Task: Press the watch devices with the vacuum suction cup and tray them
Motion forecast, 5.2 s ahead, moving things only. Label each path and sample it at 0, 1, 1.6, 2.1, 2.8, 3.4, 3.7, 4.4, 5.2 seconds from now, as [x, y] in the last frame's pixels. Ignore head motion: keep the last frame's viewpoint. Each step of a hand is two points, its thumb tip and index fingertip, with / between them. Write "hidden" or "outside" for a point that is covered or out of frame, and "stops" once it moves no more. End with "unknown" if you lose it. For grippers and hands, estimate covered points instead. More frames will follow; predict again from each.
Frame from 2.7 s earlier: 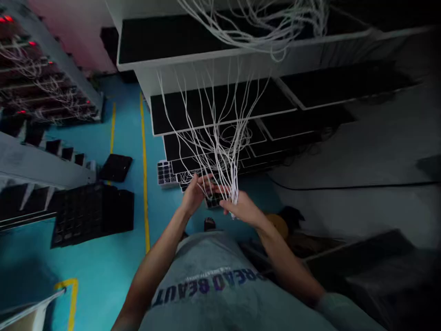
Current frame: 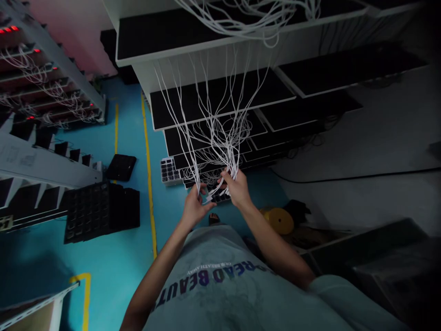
bundle of white cables: [189, 152] [179, 154] [181, 152] [182, 150] [182, 142] [181, 142] [174, 145] [181, 149] [180, 156]
bundle of white cables: [230, 145] [217, 146] [218, 146] [229, 146] [223, 109] [217, 111] [217, 121] [219, 133] [219, 133]
left hand: [216, 204]/[208, 187] [201, 184]/[196, 182] unknown
right hand: [222, 171]/[226, 170] [200, 183]/[206, 179] [213, 184]/[215, 181] [226, 184]/[230, 181] [204, 138]/[205, 135] [199, 134]/[202, 132] [196, 147]/[198, 142] [195, 203]/[195, 196] [195, 195]/[193, 196]

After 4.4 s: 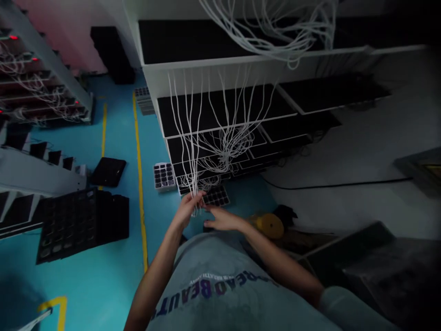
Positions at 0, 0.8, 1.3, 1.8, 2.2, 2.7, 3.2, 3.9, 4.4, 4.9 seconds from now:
bundle of white cables: [231, 140] [231, 140] [235, 137] [235, 134] [234, 141] [234, 131] [219, 140] [230, 141] [236, 139] [227, 136]
left hand: [203, 191]/[206, 193] [199, 201]/[199, 200] [204, 198]/[205, 200] [199, 199]/[200, 201] [199, 199]/[198, 203] [198, 199]/[199, 202] [195, 201]/[196, 205] [205, 197]/[207, 200] [210, 192]/[209, 196] [213, 191]/[210, 191]
right hand: [203, 213]/[202, 206] [201, 204]/[198, 205] [216, 176]/[217, 168] [217, 154]/[218, 150] [201, 197]/[197, 200] [209, 149]/[220, 138] [205, 167]/[205, 169] [235, 174]/[231, 173] [247, 177]/[249, 169] [219, 163]/[214, 165]

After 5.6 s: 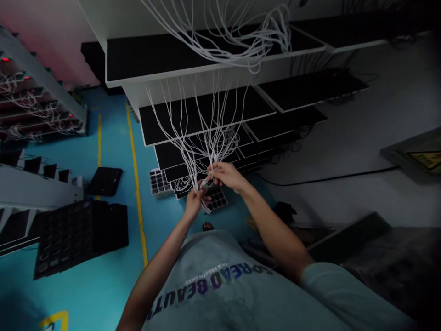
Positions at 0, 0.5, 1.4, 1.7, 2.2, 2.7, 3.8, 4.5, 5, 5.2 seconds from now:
bundle of white cables: [187, 156] [195, 156] [192, 152] [193, 152] [198, 152] [195, 156] [190, 158] [204, 159] [196, 162] [193, 159]
bundle of white cables: [216, 145] [225, 141] [231, 144] [219, 149] [224, 149] [224, 151] [224, 151] [230, 151] [222, 151] [225, 154]
left hand: [205, 187]/[204, 182] [216, 180]/[215, 180] [203, 170]/[202, 175] [208, 172]/[206, 175] [209, 179]/[207, 180] [214, 184]/[210, 189] [207, 185]/[206, 191] [224, 182]/[220, 187] [223, 193]/[218, 197] [210, 183]/[210, 187]
right hand: [209, 173]/[208, 172] [229, 163]/[227, 164] [225, 160]/[222, 166] [209, 183]/[209, 178] [219, 181]/[221, 179] [222, 175]/[219, 177] [216, 177]/[218, 181] [228, 177]/[227, 180] [213, 183]/[215, 182] [220, 181]/[220, 184]

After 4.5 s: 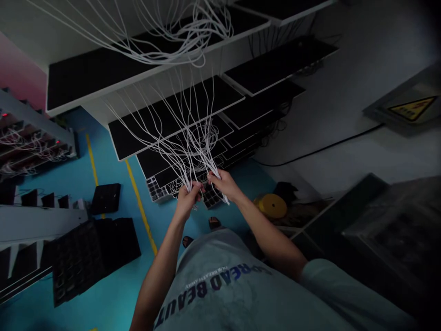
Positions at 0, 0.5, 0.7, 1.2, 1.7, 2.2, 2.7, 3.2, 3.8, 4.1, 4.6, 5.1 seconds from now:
bundle of white cables: [179, 164] [174, 168] [169, 166] [181, 159] [174, 153] [176, 145] [175, 154] [173, 157] [174, 161] [172, 162] [177, 164] [176, 168]
bundle of white cables: [205, 149] [196, 152] [200, 154] [210, 153] [209, 153] [210, 152] [197, 146] [210, 143] [211, 151] [213, 145] [208, 150] [208, 153]
left hand: [202, 182]/[202, 188] [204, 193]/[203, 197] [190, 186]/[194, 189] [210, 171]/[210, 170] [199, 166]/[200, 167] [202, 153]/[201, 161] [195, 171]/[195, 179] [197, 177]/[195, 180] [196, 179]/[198, 184] [192, 181]/[193, 185] [206, 180]/[208, 183] [203, 184]/[202, 183]
right hand: [208, 175]/[209, 178] [194, 185]/[198, 183] [200, 182]/[202, 184] [215, 188]/[214, 191] [216, 185]/[212, 192] [217, 184]/[212, 191] [199, 175]/[194, 176] [208, 171]/[209, 168] [217, 180]/[216, 177] [223, 172]/[223, 174] [213, 184]/[215, 183] [213, 189]/[213, 185]

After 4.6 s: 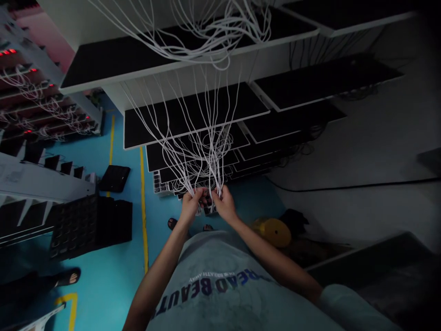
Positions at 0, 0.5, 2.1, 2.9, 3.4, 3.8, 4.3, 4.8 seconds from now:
bundle of white cables: [179, 164] [178, 167] [176, 160] [181, 163] [188, 170] [194, 174] [185, 169] [182, 163]
bundle of white cables: [216, 156] [215, 160] [229, 144] [214, 162] [228, 154] [224, 182] [218, 170] [222, 159]
left hand: [204, 188]/[206, 191] [200, 191]/[200, 189] [192, 186]/[191, 193] [209, 190]/[206, 192] [206, 194]/[206, 202] [216, 204]/[217, 202] [205, 203]/[205, 201] [200, 189]/[199, 188]
right hand: [212, 193]/[215, 192] [211, 198]/[212, 194] [234, 169]/[235, 173] [207, 195]/[208, 193] [231, 191]/[236, 189] [216, 203]/[224, 196] [212, 208]/[217, 205] [217, 191]/[218, 192]

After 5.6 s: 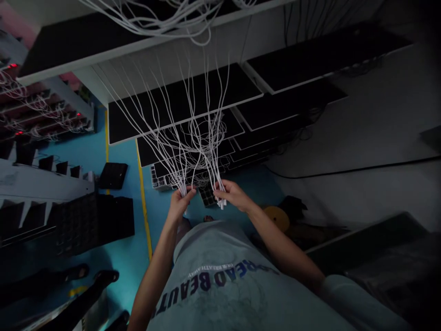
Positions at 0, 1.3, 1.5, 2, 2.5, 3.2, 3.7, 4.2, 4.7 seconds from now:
bundle of white cables: [174, 158] [162, 155] [167, 156] [169, 158] [172, 161] [170, 161] [167, 155] [169, 149] [164, 152]
bundle of white cables: [211, 154] [221, 146] [220, 147] [215, 144] [213, 146] [223, 133] [209, 138] [208, 136] [205, 119]
left hand: [197, 189]/[194, 189] [182, 188]/[182, 189] [184, 187]/[185, 189] [191, 188]/[190, 191] [202, 199]/[192, 191] [195, 200]/[191, 201] [189, 185]/[191, 183] [189, 172]/[195, 176] [183, 178]/[188, 179]
right hand: [212, 192]/[214, 189] [224, 181]/[224, 186] [222, 182]/[223, 187] [211, 176]/[213, 180] [205, 174]/[207, 180] [221, 155]/[224, 162] [206, 169]/[205, 165] [205, 162]/[210, 160] [190, 134]/[195, 135]

